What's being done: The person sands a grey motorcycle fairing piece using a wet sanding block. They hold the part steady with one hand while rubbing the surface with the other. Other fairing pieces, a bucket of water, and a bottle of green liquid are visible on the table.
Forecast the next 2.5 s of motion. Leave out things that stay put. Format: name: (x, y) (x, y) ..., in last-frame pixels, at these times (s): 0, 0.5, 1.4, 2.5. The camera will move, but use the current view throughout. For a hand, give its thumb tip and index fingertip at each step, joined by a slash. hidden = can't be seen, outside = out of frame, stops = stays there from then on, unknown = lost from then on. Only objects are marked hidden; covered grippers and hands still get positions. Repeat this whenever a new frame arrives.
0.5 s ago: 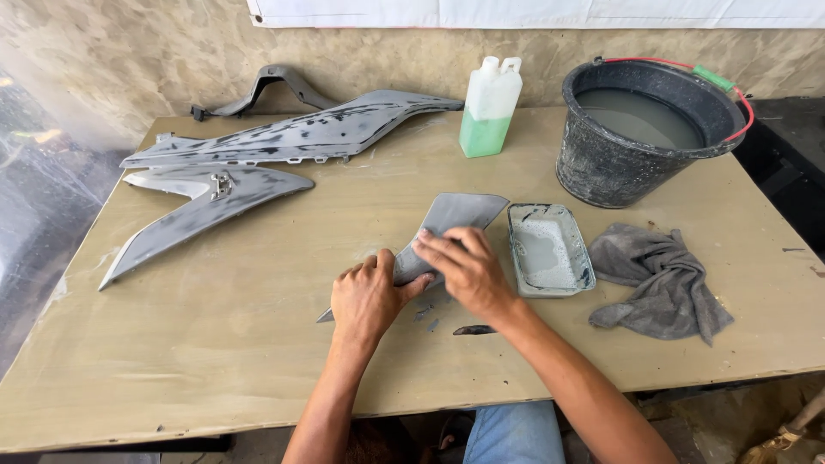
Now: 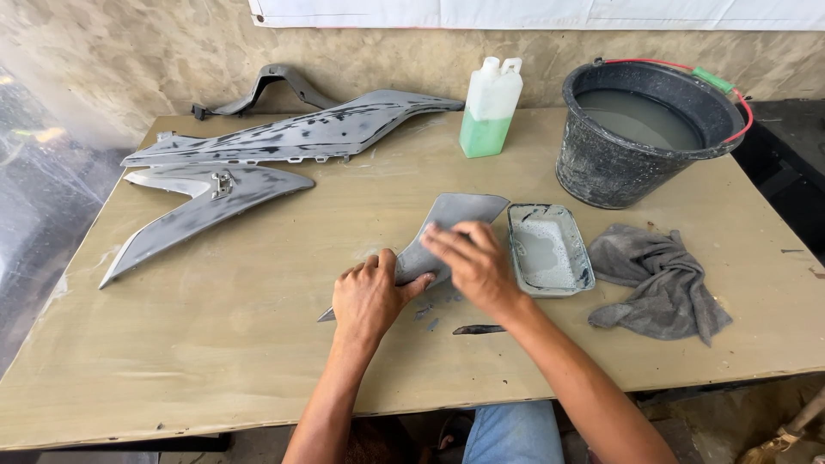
small grey fairing piece: (431, 241) (431, 245) (429, 200) (402, 230)
small sanding pad: (429, 235) (444, 213) (472, 203) (475, 211)
left hand: (427, 279)/(385, 276) (427, 280)/(386, 277) (425, 257)/(389, 269) (443, 243)/(443, 243)
right hand: (445, 245)/(423, 240) (458, 227)/(432, 220) (478, 208)/(464, 201) (478, 214)/(465, 208)

